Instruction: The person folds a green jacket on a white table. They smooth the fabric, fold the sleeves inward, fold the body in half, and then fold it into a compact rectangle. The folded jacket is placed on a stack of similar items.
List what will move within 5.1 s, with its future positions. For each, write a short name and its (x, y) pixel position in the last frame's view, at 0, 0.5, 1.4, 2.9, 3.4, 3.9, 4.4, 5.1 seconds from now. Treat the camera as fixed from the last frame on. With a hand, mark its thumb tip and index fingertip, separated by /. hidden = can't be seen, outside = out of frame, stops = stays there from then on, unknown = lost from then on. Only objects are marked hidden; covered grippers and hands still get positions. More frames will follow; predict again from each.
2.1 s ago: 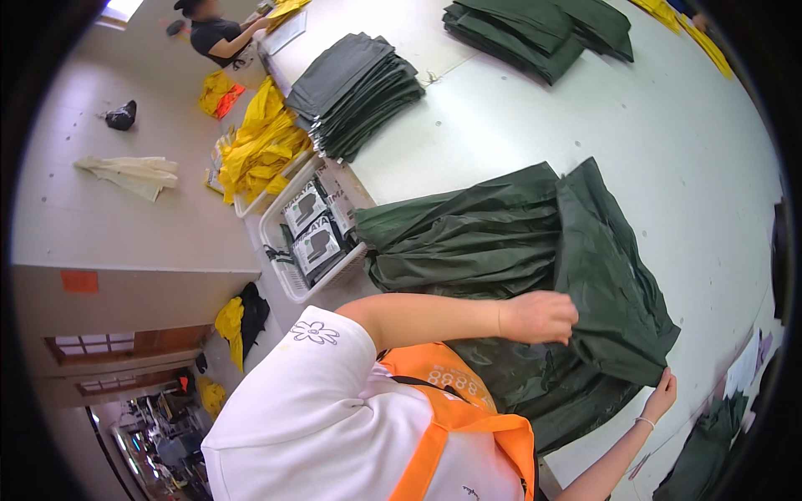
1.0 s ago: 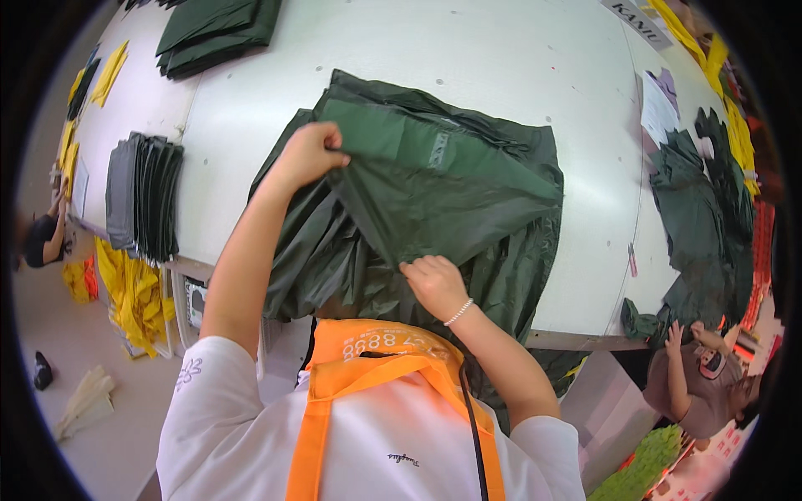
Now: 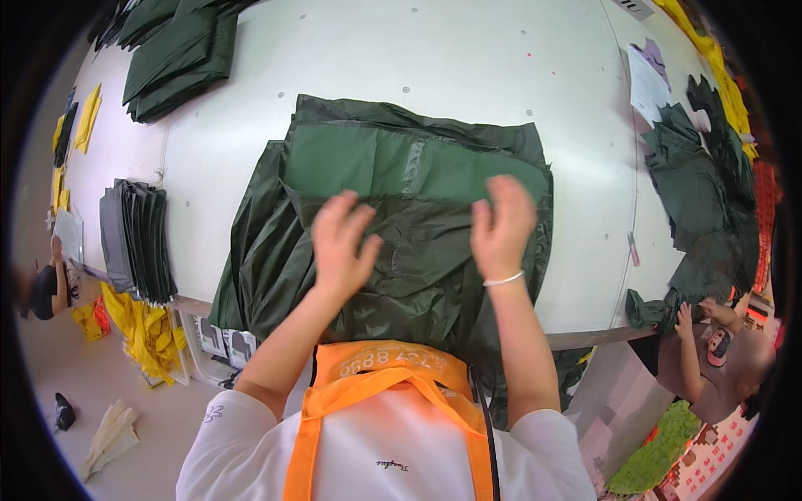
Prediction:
pink thread snips: (633, 249) (633, 249) (633, 249) (633, 249) (628, 224) (480, 137) (473, 148) (484, 145)
left hand: (372, 240)/(367, 211) (290, 182)/(295, 175) (291, 185)/(287, 179) (451, 187)/(447, 158) (455, 157)/(447, 147) (451, 155)/(447, 148) (452, 159)/(454, 142) (445, 156)/(446, 132)
right hand: (481, 202)/(495, 181) (475, 236)/(490, 224) (520, 213)/(528, 209) (620, 234)/(635, 225) (624, 225)/(628, 226) (460, 143)/(460, 138) (467, 144)/(471, 155) (467, 150)/(464, 143)

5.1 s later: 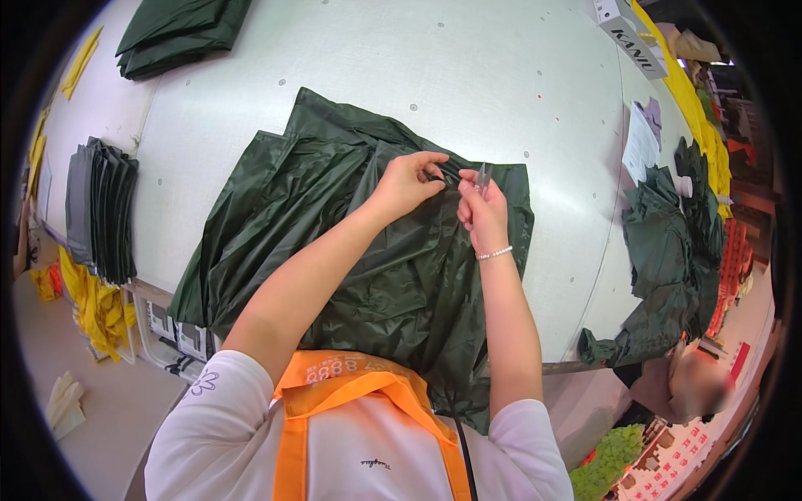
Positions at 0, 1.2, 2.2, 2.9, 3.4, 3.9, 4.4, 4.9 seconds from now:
pink thread snips: (482, 184) (466, 188) (556, 281) stops
left hand: (438, 184)/(443, 160) (449, 188)/(444, 176) (373, 272)/(382, 261) (380, 279)/(390, 265) (383, 263)/(390, 252) (388, 228)/(392, 218) (389, 214)/(395, 201) (401, 184)/(405, 174)
right hand: (462, 183)/(460, 176) (466, 192)/(472, 189) (452, 287)/(465, 256) (410, 248)/(419, 241) (398, 241)/(404, 238) (404, 229)/(408, 229) (410, 208)/(410, 207) (415, 193)/(413, 188)

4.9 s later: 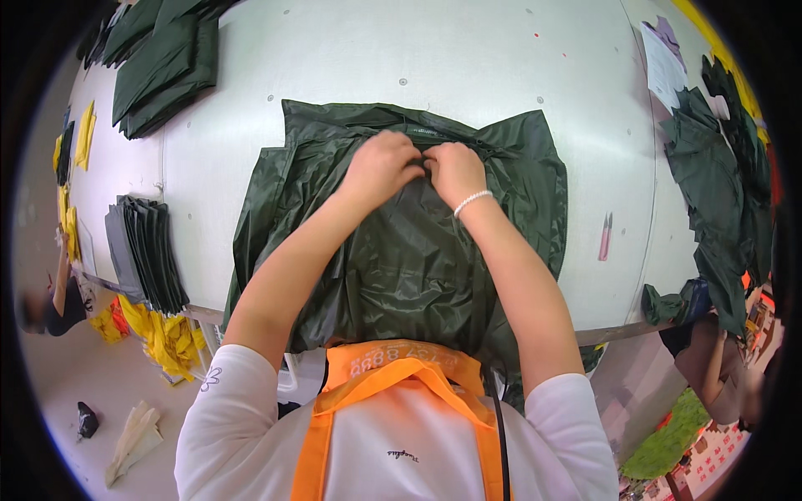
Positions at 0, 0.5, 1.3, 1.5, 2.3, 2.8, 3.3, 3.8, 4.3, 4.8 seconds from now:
dark green jacket: (403, 232) (406, 228) (402, 224) (403, 222) (417, 222) (418, 227) (413, 228) (414, 228) (409, 227) (400, 238)
left hand: (412, 163)/(413, 152) (390, 117)/(391, 109) (427, 139)/(437, 121) (449, 154)/(459, 124) (500, 132)/(490, 126) (401, 115)/(399, 114) (417, 110)/(409, 109) (386, 109)/(381, 115) (322, 111)/(313, 107) (305, 168)/(305, 160)
right hand: (431, 168)/(429, 164) (437, 171)/(435, 150) (446, 112)/(453, 101) (470, 125)/(471, 109) (508, 135)/(517, 121) (521, 136)/(521, 133) (515, 134)/(514, 132) (519, 135)/(519, 135) (543, 139)/(545, 132) (596, 229)/(605, 227)

